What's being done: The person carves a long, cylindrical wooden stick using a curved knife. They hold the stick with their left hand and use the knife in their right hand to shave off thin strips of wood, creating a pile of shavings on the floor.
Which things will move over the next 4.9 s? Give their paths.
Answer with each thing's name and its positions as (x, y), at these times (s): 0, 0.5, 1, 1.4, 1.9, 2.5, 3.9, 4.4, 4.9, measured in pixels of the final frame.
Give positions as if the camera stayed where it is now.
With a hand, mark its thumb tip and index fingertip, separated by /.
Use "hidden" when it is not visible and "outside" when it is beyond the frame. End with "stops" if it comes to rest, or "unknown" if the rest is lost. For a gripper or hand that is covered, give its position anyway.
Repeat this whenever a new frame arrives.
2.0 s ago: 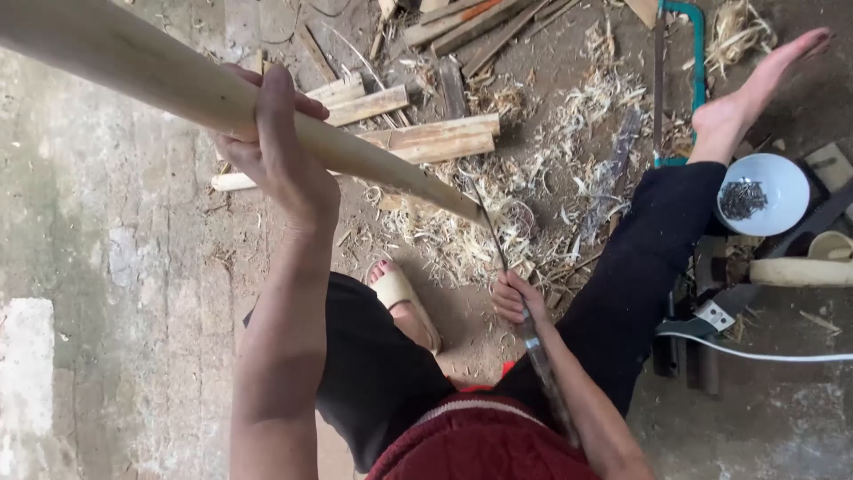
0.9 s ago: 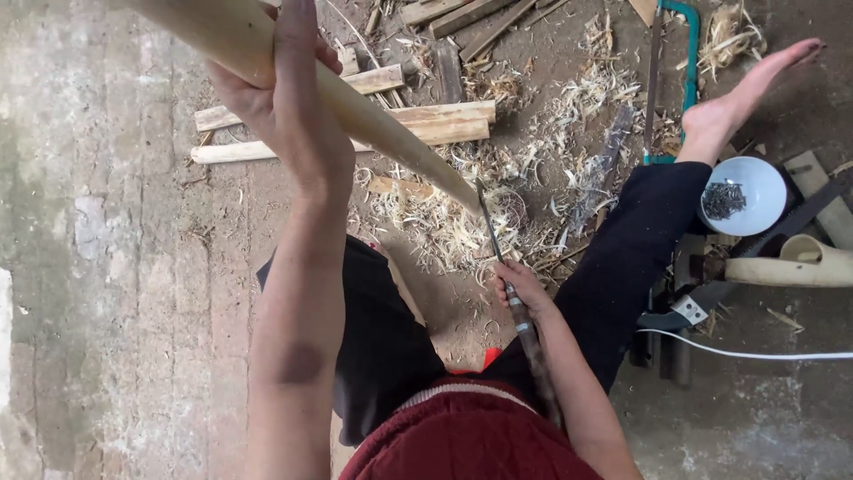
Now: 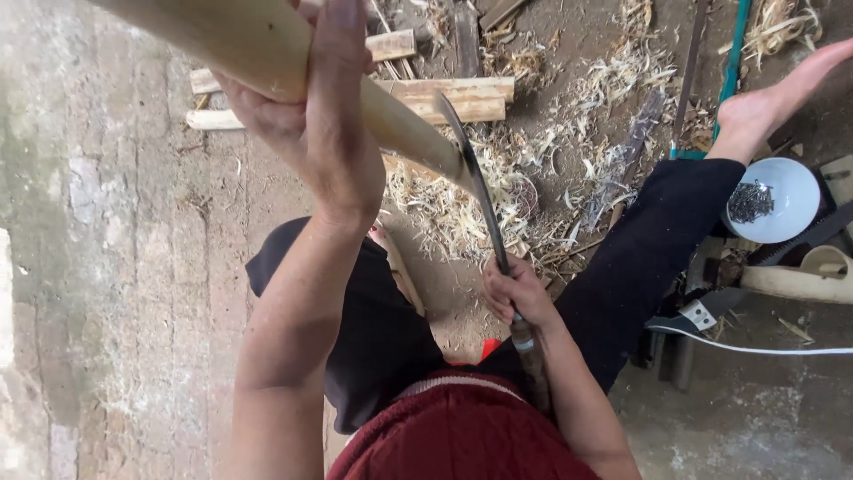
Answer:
long round wooden stick: (291, 60) (260, 67) (252, 70) (252, 71) (292, 107) (305, 109) (312, 115) (289, 115) (292, 119)
curved knife with long handle: (504, 267) (496, 260) (497, 260) (506, 277) (505, 281) (473, 267) (475, 264) (466, 262) (479, 261)
left hand: (348, 12)/(303, 4) (299, 18)/(249, 15) (295, 26)/(246, 19) (286, 25)/(242, 14) (261, 39)/(222, 20) (239, 33)/(207, 9) (223, 34)/(198, 27) (184, 37)/(153, 24) (195, 42)/(169, 31)
right hand: (489, 284)/(500, 285) (486, 275)/(493, 277) (479, 269)/(489, 275) (487, 262)/(488, 264) (488, 263)/(481, 254) (462, 277)/(470, 278) (465, 277)/(460, 251) (457, 277)/(448, 258) (466, 270)/(459, 255)

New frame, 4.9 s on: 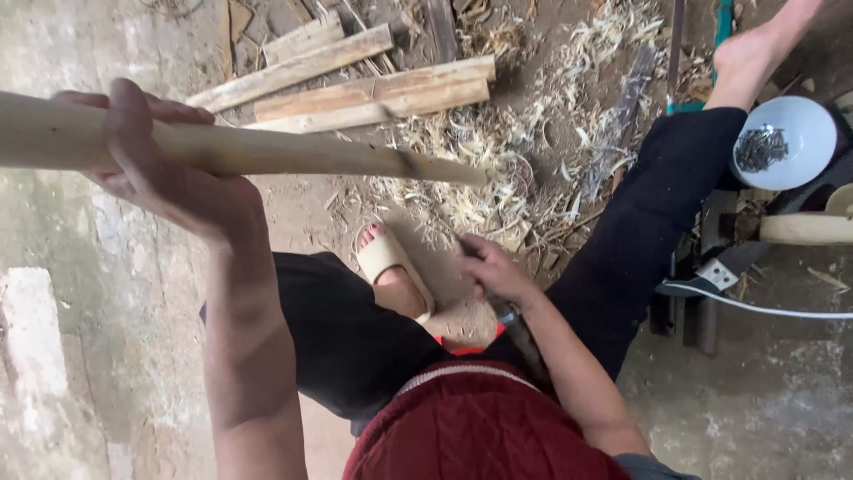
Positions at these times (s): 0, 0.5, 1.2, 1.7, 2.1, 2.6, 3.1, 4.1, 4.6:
long round wooden stick: (233, 151) (259, 150) (261, 165) (266, 165) (266, 171) (294, 164) (295, 170) (281, 163) (281, 157)
curved knife with long handle: (469, 253) (485, 263) (444, 257) (460, 260) (490, 263) (487, 265) (454, 264) (480, 255) (476, 252)
left hand: (122, 99)/(100, 92) (138, 97)/(127, 94) (151, 131)/(117, 110) (197, 120)/(170, 113) (194, 133)/(148, 110) (180, 126)/(169, 118) (183, 139)/(166, 131) (161, 127)/(130, 106) (147, 112)/(112, 84)
right hand: (457, 263)/(450, 249) (465, 252)/(462, 248) (444, 282)/(436, 274) (454, 276)/(458, 278) (476, 259)/(476, 239) (473, 263)/(468, 256) (449, 285)/(452, 284) (467, 256)/(471, 261) (461, 255)/(465, 260)

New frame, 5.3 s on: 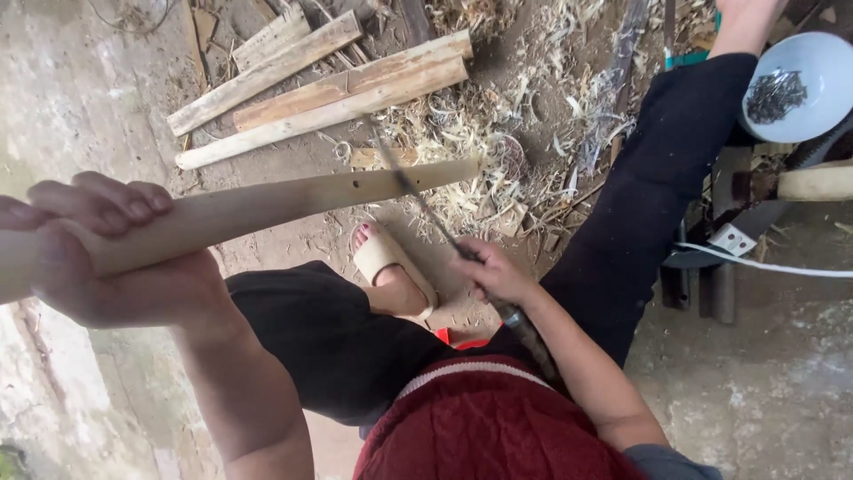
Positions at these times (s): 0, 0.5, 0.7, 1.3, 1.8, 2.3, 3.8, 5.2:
long round wooden stick: (229, 213) (234, 220) (240, 214) (234, 224) (212, 206) (180, 196) (146, 199) (158, 211)
curved knife with long handle: (464, 253) (500, 273) (468, 265) (508, 273) (462, 253) (494, 261) (461, 255) (437, 259)
left hand: (51, 232)/(30, 202) (48, 231)/(59, 216) (39, 256)/(67, 222) (29, 265)/(76, 230) (58, 220)/outside outside/(9, 158) outside outside
right hand: (454, 265)/(449, 256) (476, 258)/(473, 254) (453, 277)/(454, 271) (482, 251)/(484, 254) (452, 259)/(456, 262) (468, 242)/(468, 243) (437, 259)/(438, 257) (430, 273)/(433, 274)

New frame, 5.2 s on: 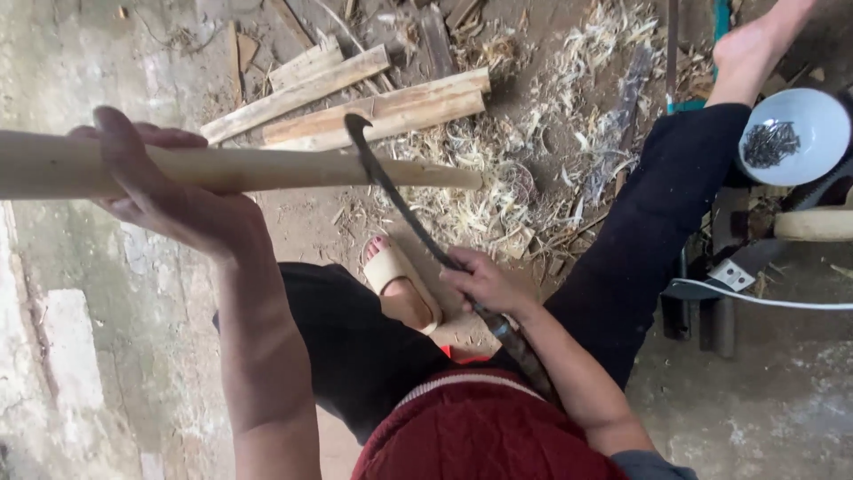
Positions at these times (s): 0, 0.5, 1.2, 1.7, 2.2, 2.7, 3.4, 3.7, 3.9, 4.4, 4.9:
long round wooden stick: (237, 171) (269, 173) (278, 173) (273, 176) (267, 179) (265, 176) (266, 179) (278, 173) (274, 181) (269, 188) (269, 244)
curved knife with long handle: (450, 264) (453, 269) (487, 282) (500, 290) (489, 283) (455, 271) (489, 279) (442, 266) (499, 282) (486, 274) (512, 283)
left hand: (103, 127)/(127, 137) (136, 130)/(137, 126) (160, 123)/(152, 132) (143, 126)/(144, 135) (135, 132)/(146, 142) (128, 129)/(110, 140) (128, 137)/(122, 147) (133, 128)/(125, 135) (135, 136)/(118, 149) (142, 149)/(94, 160) (158, 249)/(131, 242)
right hand: (443, 276)/(445, 278) (448, 279)/(445, 281) (472, 268)/(475, 271) (479, 264)/(474, 264) (470, 258)/(465, 259) (447, 274)/(445, 274) (472, 253)/(466, 251) (447, 274)/(443, 275) (478, 249)/(476, 252) (468, 251)/(467, 255) (488, 251)/(485, 253)

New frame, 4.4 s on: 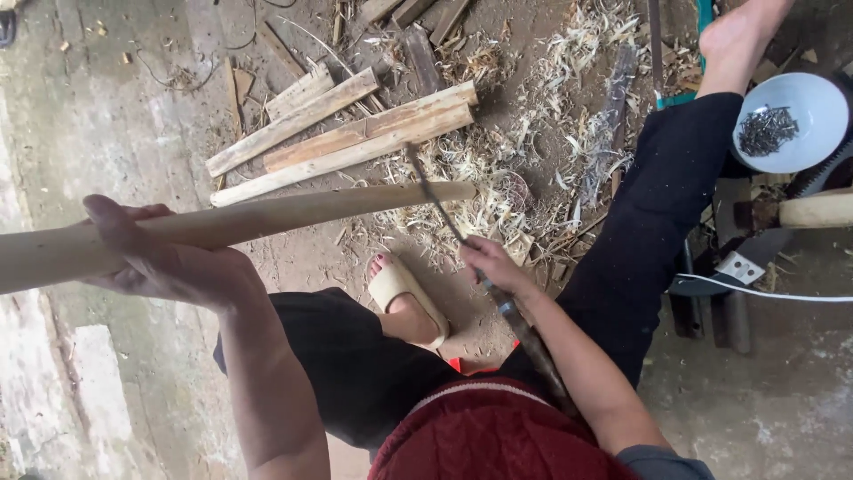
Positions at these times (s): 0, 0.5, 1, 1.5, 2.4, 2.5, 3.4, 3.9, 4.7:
long round wooden stick: (237, 224) (246, 278) (257, 306) (271, 334) (301, 338) (306, 340) (313, 321) (298, 343) (291, 340)
curved knife with long handle: (480, 273) (508, 279) (490, 279) (479, 237) (465, 269) (478, 263) (473, 267) (489, 265) (478, 269)
left hand: (94, 210)/(58, 221) (131, 301)/(104, 298) (145, 338)/(163, 338) (159, 396)/(183, 390) (181, 439)/(201, 416) (210, 432)/(205, 420) (221, 385)/(220, 383) (195, 413)/(186, 416) (199, 394)/(178, 401)
right hand: (460, 253)/(459, 256) (480, 250)/(477, 252) (468, 263)/(470, 268) (481, 244)/(477, 255) (460, 281)/(466, 289) (472, 271)/(475, 281) (469, 281)/(469, 284) (481, 276)/(487, 283) (472, 277)/(469, 278)

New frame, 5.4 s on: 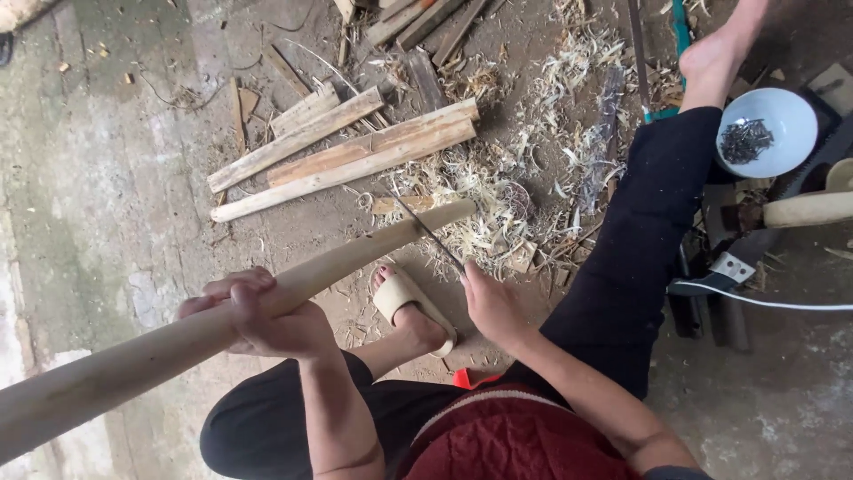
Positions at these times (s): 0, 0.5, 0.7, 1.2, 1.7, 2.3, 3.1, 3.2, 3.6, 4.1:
long round wooden stick: (273, 299) (258, 267) (263, 267) (261, 287) (274, 287) (280, 278) (274, 264) (273, 268) (269, 271) (306, 293)
curved knife with long handle: (460, 267) (433, 271) (453, 248) (437, 273) (418, 277) (463, 257) (476, 244) (484, 240) (493, 243) (499, 247)
left hand: (236, 282)/(202, 300) (215, 244)/(180, 267) (220, 241)/(180, 262) (218, 267)/(183, 288) (233, 265)/(193, 289) (245, 256)/(201, 274) (232, 253)/(195, 251) (234, 256)/(191, 257) (222, 259)/(190, 260) (270, 299)/(228, 311)
right hand: (461, 279)/(465, 276) (446, 279)/(452, 281) (462, 264)/(462, 260) (451, 284)/(455, 281) (444, 300)/(445, 292) (471, 270)/(469, 257) (487, 262)/(484, 246) (491, 259)/(487, 249) (494, 256)/(495, 259) (497, 254)/(494, 257)

